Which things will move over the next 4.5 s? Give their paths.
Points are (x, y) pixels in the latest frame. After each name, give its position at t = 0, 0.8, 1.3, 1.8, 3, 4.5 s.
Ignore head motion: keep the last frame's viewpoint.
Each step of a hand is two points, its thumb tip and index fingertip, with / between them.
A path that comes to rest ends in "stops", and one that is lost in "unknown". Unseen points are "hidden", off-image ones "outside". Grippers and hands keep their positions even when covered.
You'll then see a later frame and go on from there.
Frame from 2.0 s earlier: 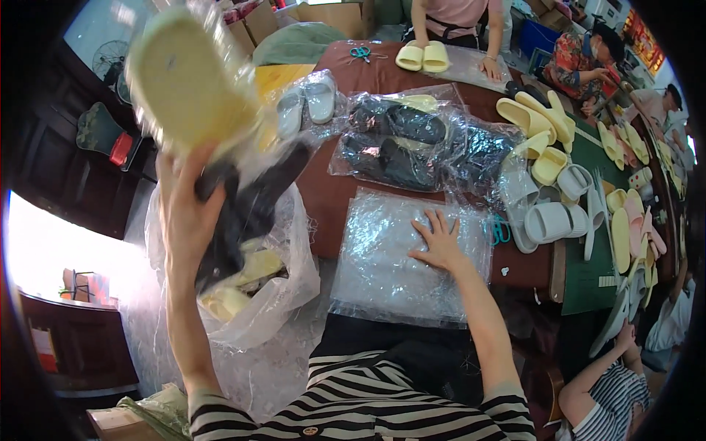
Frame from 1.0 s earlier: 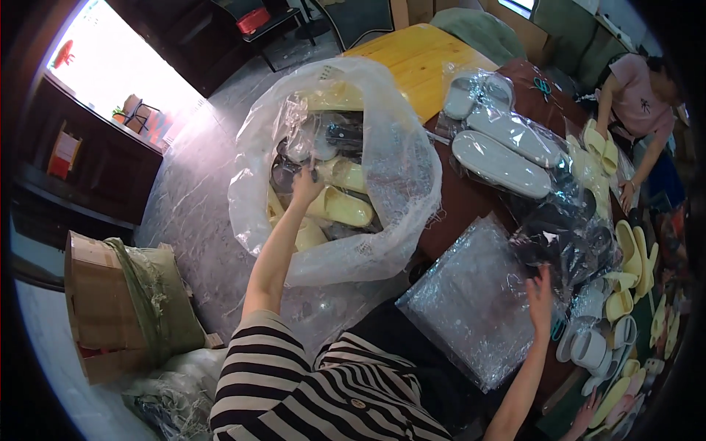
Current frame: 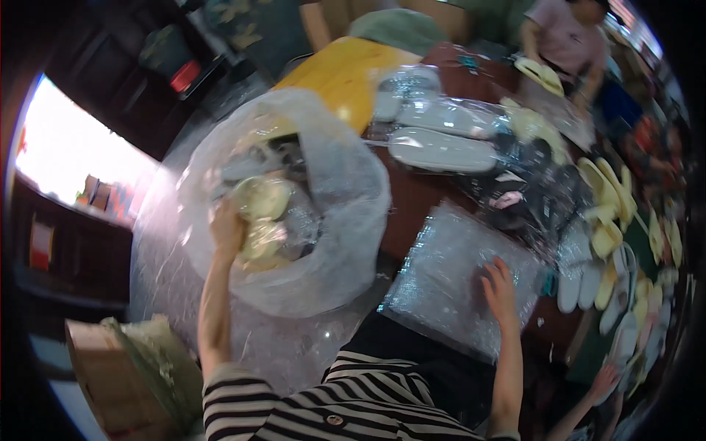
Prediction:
bunch of bagged gray and black slippers: (259, 182) (515, 101) (470, 115) stops
pair of pale yellow slippers: (263, 218) (557, 174) (532, 206) stops
black slipper: hidden hidden hidden hidden (510, 279) (488, 258)
clear plastic bag: hidden hidden hidden hidden (495, 294) (476, 285)
clear plastic bag: (267, 220) (558, 180) (533, 208) stops
left hand: (235, 218)/(232, 203) (533, 151)/(542, 131) (356, 174)/(355, 152) (286, 182)/(290, 189) (503, 366)/(508, 329) (440, 309)/(453, 294)
right hand: (485, 281)/(487, 266) (470, 279)/(476, 263) (485, 279)/(488, 264) (486, 282)/(488, 267) (555, 289)/(549, 278) (477, 336)/(462, 332)

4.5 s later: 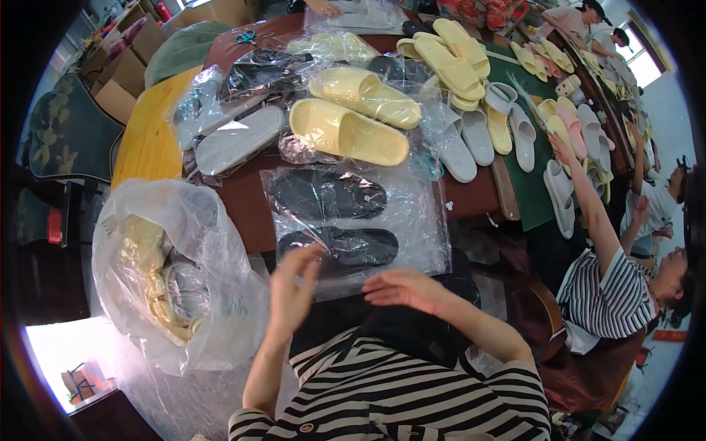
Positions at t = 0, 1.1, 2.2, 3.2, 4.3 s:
pair of pale yellow slippers: (355, 115) (355, 115) (355, 115) (355, 115) (338, 125)
black slipper: (329, 194) (329, 201) (374, 195) (355, 193) (351, 197)
black slipper: (340, 247) (340, 247) (387, 239) (364, 242) (363, 242)
clear plastic bag: (336, 226) (339, 221) (350, 222) (358, 228) (358, 228)
left hand: (319, 271)/(320, 249) (291, 254)/(281, 239) (321, 224)/(311, 197) (280, 218)/(280, 208) (349, 214)/(343, 176)
right hand: (387, 265)/(371, 271) (384, 214)/(391, 199) (429, 224)/(423, 209) (401, 228)/(394, 214) (373, 135)/(383, 109)

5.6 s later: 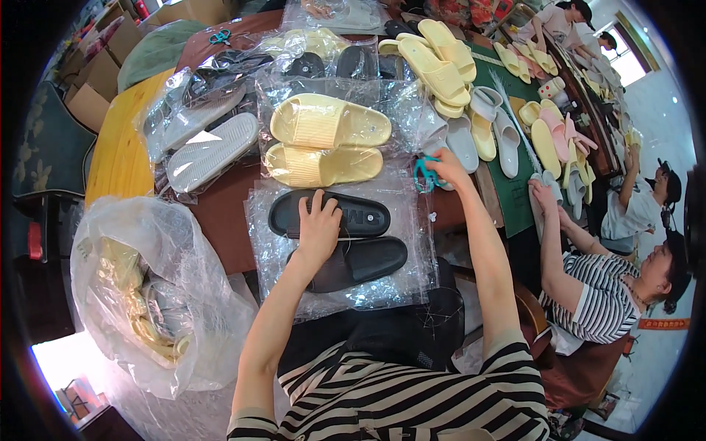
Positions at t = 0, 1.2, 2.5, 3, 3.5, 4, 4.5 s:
teal-handled scissors: (426, 172) (382, 223) (388, 179) (399, 185) stops
left hand: (334, 226)/(337, 216) (332, 210)/(330, 207) (398, 259)/(408, 251) (395, 295)/(403, 288) (363, 259)/(364, 229) (339, 249)/(334, 222) (342, 248)/(335, 228)
right hand: (426, 163)/(431, 157) (388, 231)/(384, 205) (391, 183)/(391, 167) (398, 212)/(385, 204) (461, 302)/(458, 297) (438, 332)/(433, 325) (368, 220)/(365, 213)

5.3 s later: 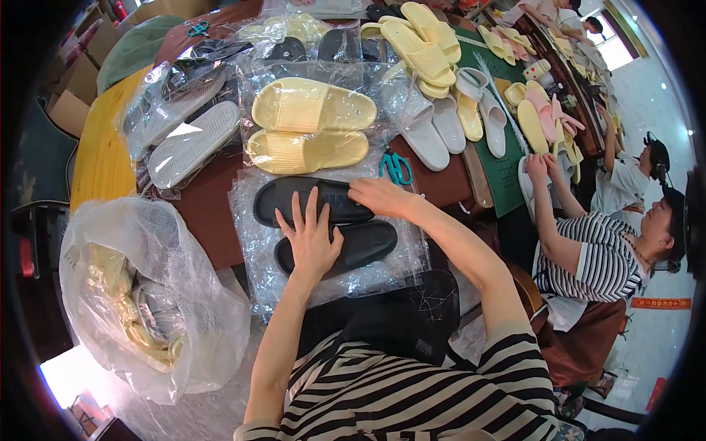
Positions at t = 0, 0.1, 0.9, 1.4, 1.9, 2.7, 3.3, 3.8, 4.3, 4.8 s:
pair of pale yellow slippers: (311, 127) (311, 127) (311, 127) (311, 127) (311, 127) (311, 127) (311, 127) (311, 127) (323, 121) (303, 166)
black slipper: (314, 202) (314, 202) (314, 202) (314, 202) (314, 202) (309, 201) (313, 200) (487, 172) (494, 149) (494, 149)
black slipper: (339, 247) (339, 247) (339, 247) (339, 247) (348, 262) (351, 205) (346, 207) (489, 166) (498, 147) (498, 147)
clear plastic bag: (317, 121) (317, 121) (317, 121) (317, 121) (317, 121) (317, 121) (317, 121) (317, 121) (327, 115) (299, 160)
right hand: (361, 202)/(356, 197) (369, 203)/(366, 199) (422, 194)/(427, 193) (380, 214)/(380, 210) (359, 269)/(366, 265) (359, 223)/(370, 205) (350, 222)/(361, 214) (506, 167)/(503, 172) (394, 118)/(396, 110) (364, 99)/(334, 102)

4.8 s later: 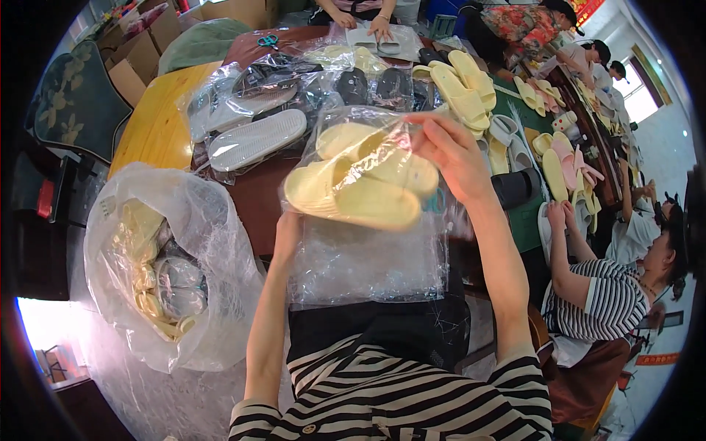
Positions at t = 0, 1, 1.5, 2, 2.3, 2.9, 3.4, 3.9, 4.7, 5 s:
pair of pale yellow slippers: (360, 176) (349, 227) (350, 230) (371, 224) (363, 228) (434, 231) (452, 219) (375, 223) (377, 214) (378, 212)
clear plastic bag: (362, 168) (359, 220) (358, 226) (365, 227) (376, 231) (396, 230) (385, 229) stops
small white sticker: hidden (388, 211) (385, 216) (414, 219) (430, 221) (461, 225) (433, 219) (405, 213) hidden hidden
left hand: (296, 209)/(302, 198) (296, 256)/(290, 228) (298, 256)/(292, 226) (290, 261)/(292, 240) (306, 217)/(308, 197) (327, 227)/(312, 194) (331, 229)/(322, 195) (319, 226)/(312, 197) (369, 266)/(370, 216) (362, 258)/(372, 209)
right hand: (426, 124)/(404, 123) (408, 218)/(407, 203) (395, 245)/(392, 207) (408, 229)/(404, 207) (398, 235)/(395, 213) (459, 247)/(462, 237) (490, 254)/(500, 243) (407, 236)/(407, 221) (412, 214)/(411, 206) (411, 210)/(408, 207)

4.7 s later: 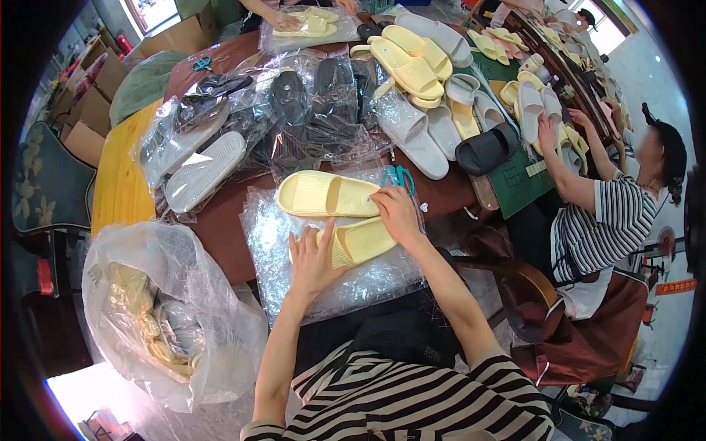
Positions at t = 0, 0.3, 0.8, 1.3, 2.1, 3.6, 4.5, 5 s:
teal-handled scissors: (398, 178) (398, 178) (398, 178) (398, 178) (398, 178) (398, 178) (403, 176) (416, 185)
small white sticker: hidden hidden hidden hidden (424, 208) (441, 204) hidden hidden
left hand: (345, 271)/(331, 221) (336, 265)/(331, 214) (334, 263)/(325, 215) (333, 263)/(328, 215) (332, 263)/(328, 215) (334, 263)/(329, 215) (352, 228)/(357, 206) (343, 225)/(346, 218)
right hand: (378, 205)/(375, 198) (376, 201)/(372, 198) (369, 199)/(371, 196) (371, 199)/(373, 193) (427, 204)/(431, 203) (442, 202)/(445, 195) (410, 183)/(414, 165) (418, 195)/(419, 174)

